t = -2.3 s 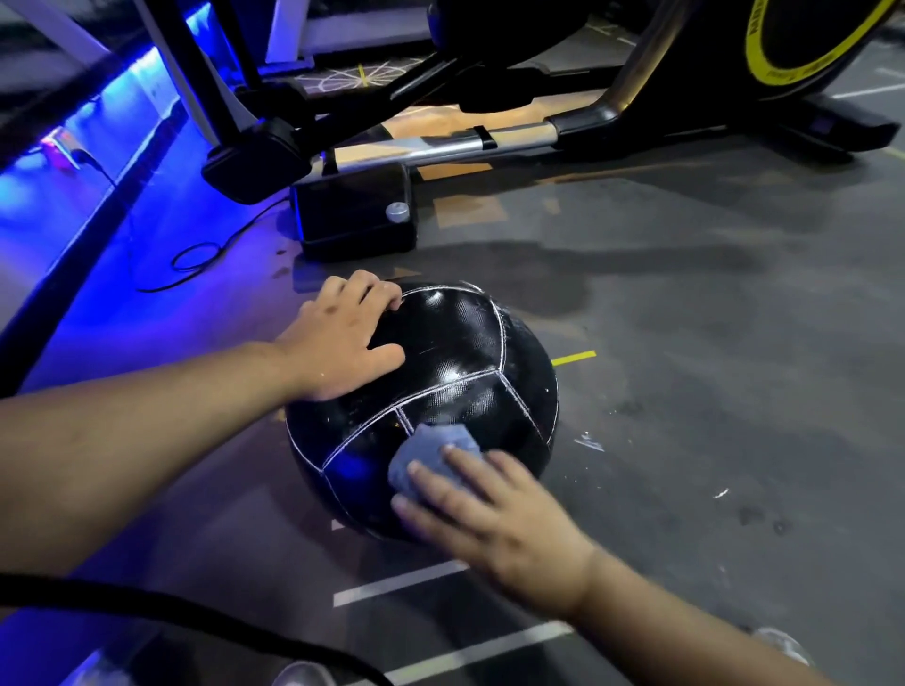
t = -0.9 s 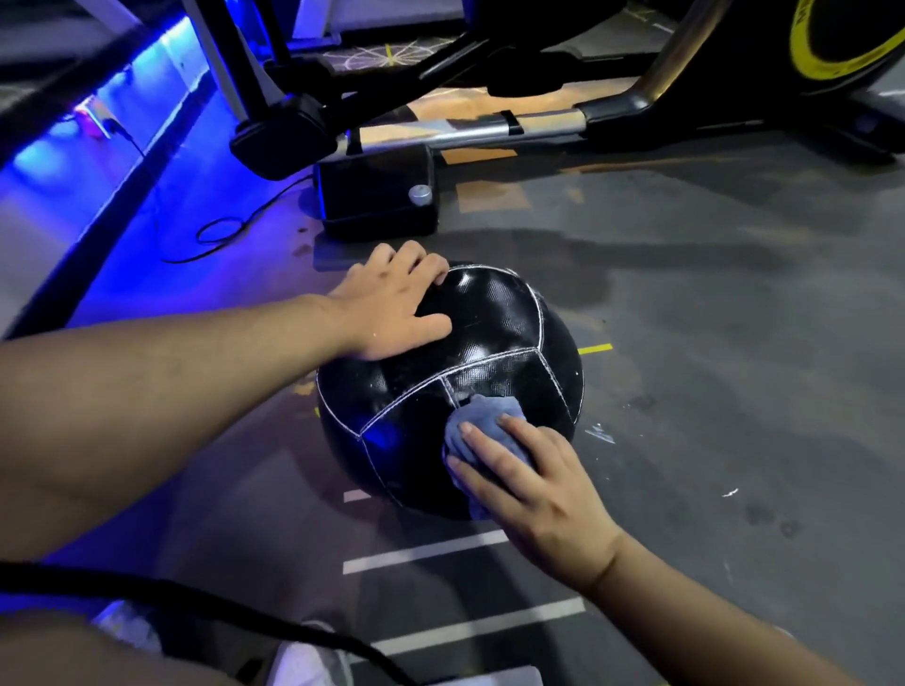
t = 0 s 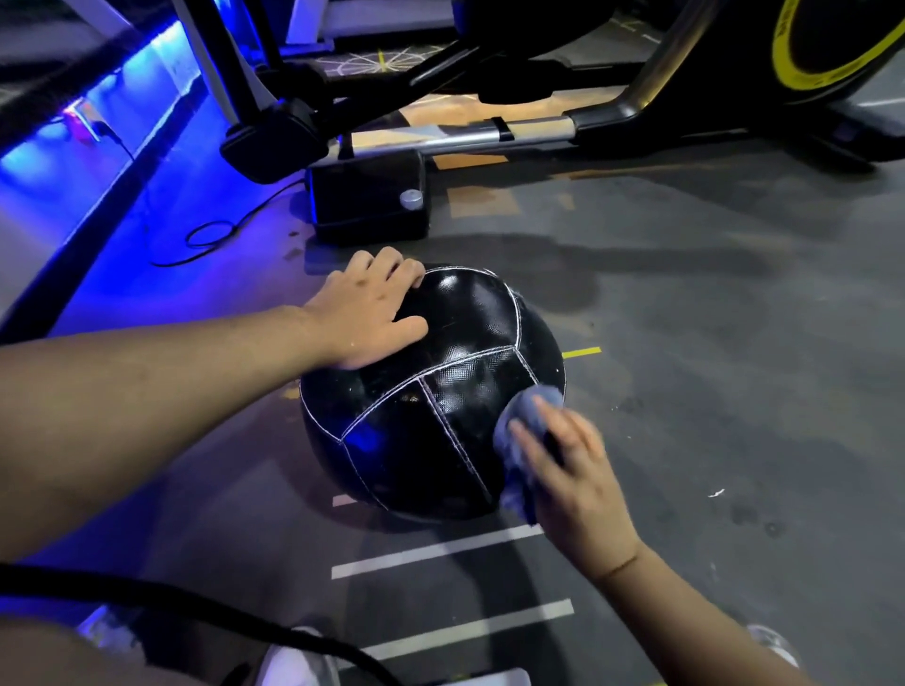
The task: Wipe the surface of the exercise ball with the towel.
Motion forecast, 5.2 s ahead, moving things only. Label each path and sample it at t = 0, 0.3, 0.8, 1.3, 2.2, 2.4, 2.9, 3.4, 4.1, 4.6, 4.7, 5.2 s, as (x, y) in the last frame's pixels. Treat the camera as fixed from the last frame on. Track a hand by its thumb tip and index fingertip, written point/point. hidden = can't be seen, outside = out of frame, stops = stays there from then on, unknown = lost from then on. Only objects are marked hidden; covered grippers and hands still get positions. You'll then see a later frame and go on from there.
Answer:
black medicine ball: (433, 393) (416, 397) (425, 420) (419, 430) (405, 426) (406, 436) (398, 434) (398, 432) (411, 434) (406, 441) (409, 446) (412, 445)
blue towel: (523, 441) (511, 371) (523, 333) (517, 350) (428, 411) (554, 385) (505, 373) (468, 375) (484, 341) (512, 356) (519, 357) (470, 319)
left hand: (417, 320)/(409, 289) (380, 343)/(377, 307) (388, 417)/(386, 347) (366, 428)/(375, 359) (387, 364)/(391, 324) (387, 383)/(394, 341) (364, 395)/(373, 346) (367, 398)/(379, 342) (400, 395)/(404, 342) (386, 407)/(385, 354) (389, 413)/(390, 358) (401, 431)/(398, 371)
right hand: (538, 435)/(529, 405) (506, 387)/(494, 360) (495, 298)/(489, 288) (473, 311)/(474, 314) (436, 436)/(418, 414) (543, 349)/(531, 348) (492, 350)/(471, 342) (458, 349)/(442, 336) (468, 303)/(454, 297) (500, 326)/(485, 317) (506, 327)/(494, 317) (438, 292)/(427, 290)

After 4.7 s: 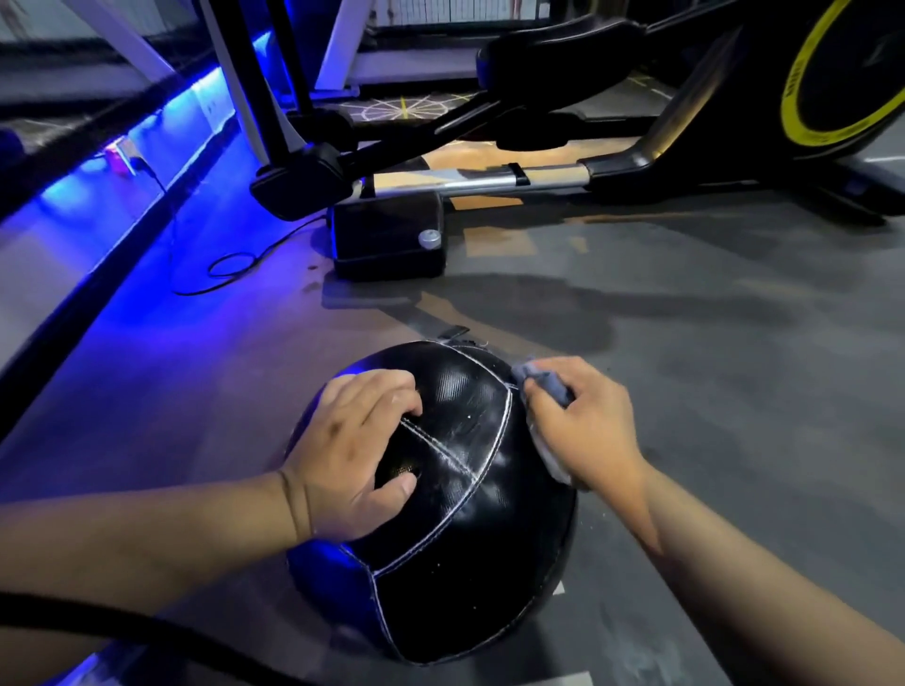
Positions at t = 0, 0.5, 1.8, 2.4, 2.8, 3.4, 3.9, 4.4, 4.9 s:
black medicine ball: (431, 501) (434, 500) (393, 494) (393, 474) (402, 468) (395, 470) (406, 497) (409, 510) (417, 511)
blue towel: (544, 410) (495, 368) (453, 469) (418, 523) (426, 476) (522, 443) (472, 394) (405, 487) (405, 408)
left hand: (414, 467)/(415, 408) (426, 487)/(423, 422) (388, 399)/(383, 364) (363, 358)/(375, 334) (392, 337)/(396, 325) (401, 360)/(393, 337) (392, 435)/(393, 383) (371, 441)/(369, 376) (397, 428)/(374, 352)
right hand: (532, 378)/(520, 368) (465, 341)/(453, 338) (450, 476)/(456, 412) (435, 551)/(407, 510) (435, 509)/(421, 456) (518, 456)/(529, 407) (458, 414)/(449, 369) (423, 502)/(373, 461) (403, 425)/(377, 385)

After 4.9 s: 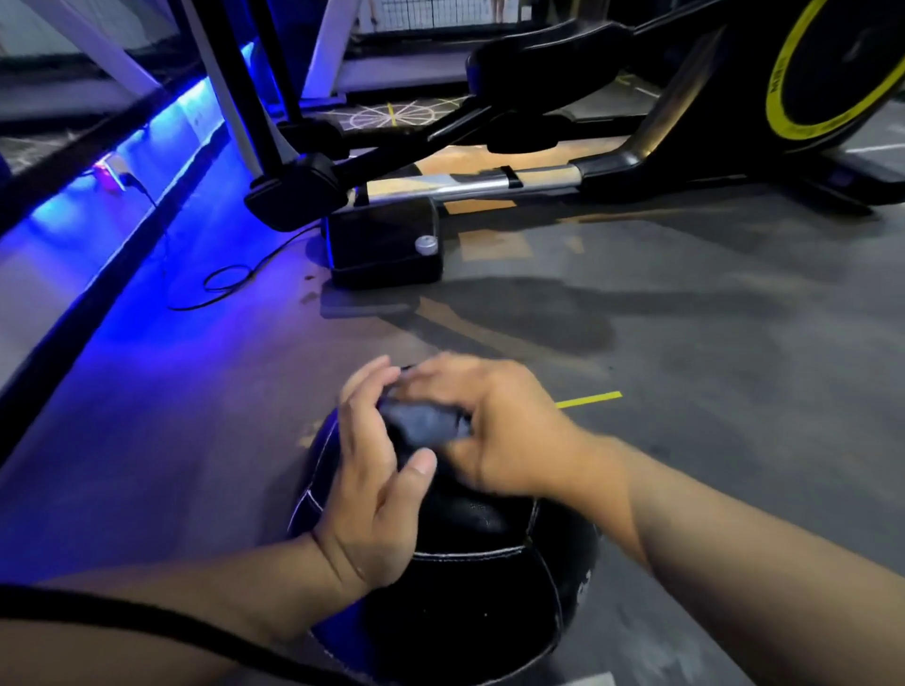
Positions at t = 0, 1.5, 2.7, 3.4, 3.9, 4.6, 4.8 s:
black medicine ball: (443, 526) (391, 474) (403, 445) (413, 445) (456, 417) (457, 422) (460, 425)
blue towel: (424, 421) (439, 401) (401, 500) (449, 453) (503, 432) (483, 434) (524, 365)
left hand: (419, 443)/(390, 367) (379, 360)/(391, 348) (399, 315)/(409, 318) (391, 353)/(395, 324) (436, 417)/(448, 318) (421, 443)/(437, 337) (423, 453)/(443, 345)
right hand: (423, 439)/(395, 400) (443, 428)/(430, 378) (366, 525)/(357, 506) (458, 407)/(448, 364) (487, 462)/(489, 390) (505, 405)/(471, 370) (515, 348)/(504, 308)

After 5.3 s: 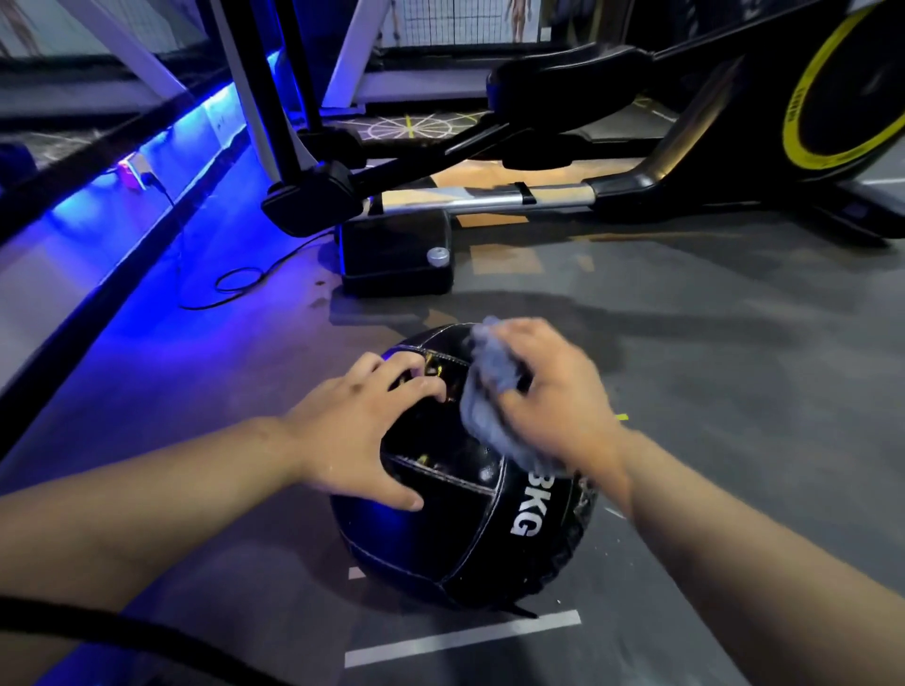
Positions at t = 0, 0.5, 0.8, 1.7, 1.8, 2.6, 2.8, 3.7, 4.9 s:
black medicine ball: (465, 465) (465, 466) (454, 467) (434, 477) (436, 474) (435, 485) (442, 482) (475, 491) (382, 508)
blue towel: (495, 396) (579, 410) (529, 431) (488, 404) (447, 413) (644, 404) (656, 407) (684, 385) (409, 418)
left hand: (419, 503)/(445, 392) (423, 486)/(437, 398) (461, 463)/(446, 383) (398, 422)/(428, 357) (408, 414)/(435, 351) (544, 412)/(523, 362) (556, 406)/(552, 390) (403, 409)/(383, 410) (349, 525)/(369, 365)
right hand: (494, 377)/(475, 339) (572, 382)/(567, 353) (524, 418)/(516, 386) (473, 395)/(470, 350) (435, 450)/(418, 392) (639, 370)/(653, 334) (655, 367)/(671, 333) (683, 342)/(693, 317) (375, 465)/(405, 373)

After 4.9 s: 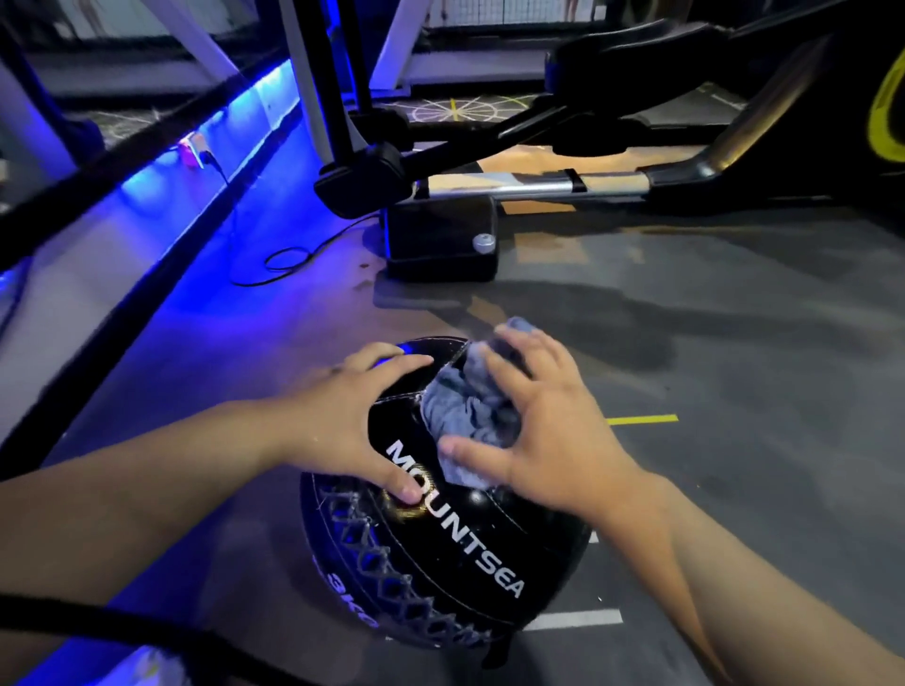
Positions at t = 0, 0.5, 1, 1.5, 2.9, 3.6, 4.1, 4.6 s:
black medicine ball: (445, 491) (448, 501) (446, 499) (451, 498) (460, 500) (471, 516) (476, 513) (459, 497)
blue towel: (474, 403) (475, 405) (443, 426) (469, 406) (585, 440) (567, 388) (523, 358) (559, 406)
left hand: (415, 504)/(432, 348) (425, 517)/(435, 352) (410, 515)/(418, 362) (415, 526)/(422, 372) (403, 537)/(405, 388) (419, 587)/(423, 414) (444, 575)/(453, 395) (387, 435)/(419, 341)
right hand: (442, 448)/(468, 358) (461, 426)/(448, 399) (433, 490)/(408, 463) (454, 463)/(437, 428) (580, 430)/(577, 402) (549, 392)/(530, 380) (512, 346)/(498, 339) (558, 392)/(563, 408)

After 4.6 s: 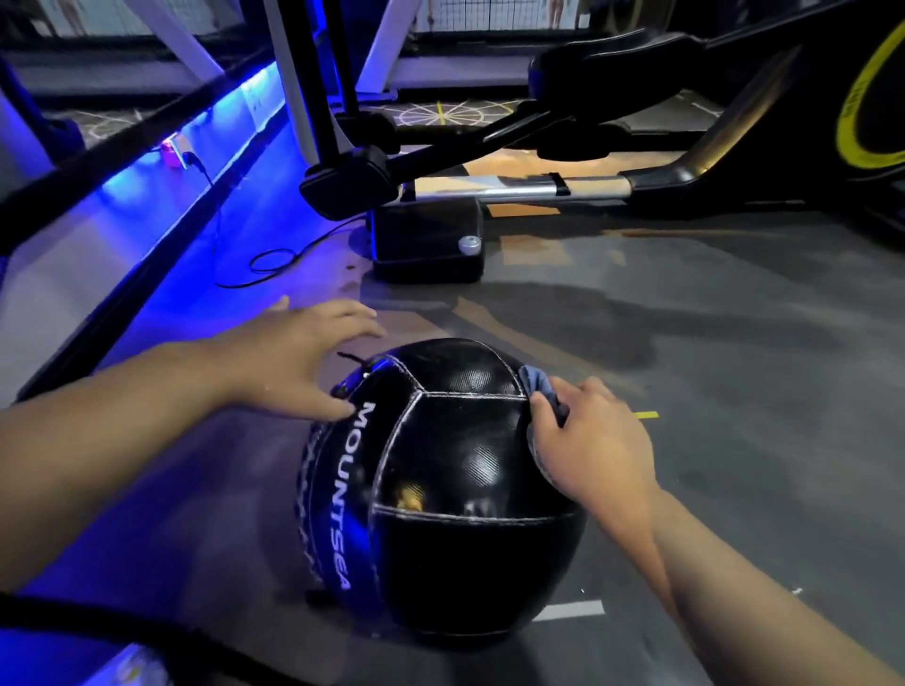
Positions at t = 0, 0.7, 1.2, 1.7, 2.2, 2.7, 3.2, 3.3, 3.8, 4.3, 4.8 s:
black medicine ball: (443, 492) (441, 475) (436, 481) (417, 482) (387, 476) (432, 478) (436, 471) (435, 470) (446, 453) (459, 446) (452, 452)
blue towel: (540, 402) (453, 412) (443, 412) (568, 487) (403, 416) (508, 349) (434, 459) (440, 483) (456, 495) (506, 340) (527, 389)
left hand: (372, 430)/(404, 340) (403, 452)/(438, 355) (379, 467)/(413, 365) (331, 481)/(375, 370) (247, 500)/(319, 368) (368, 487)/(412, 352) (374, 440)/(401, 345) (373, 430)/(399, 344) (406, 380)/(422, 321) (399, 424)/(442, 324) (384, 443)/(437, 336)
right hand: (539, 388)/(545, 404) (449, 453)/(426, 422) (440, 449)/(424, 413) (559, 454)/(544, 446) (392, 476)/(369, 438) (509, 354)/(498, 338) (403, 527)/(369, 486) (405, 557)/(367, 521) (443, 518)/(417, 474) (499, 340)/(508, 311) (535, 398)/(544, 366)

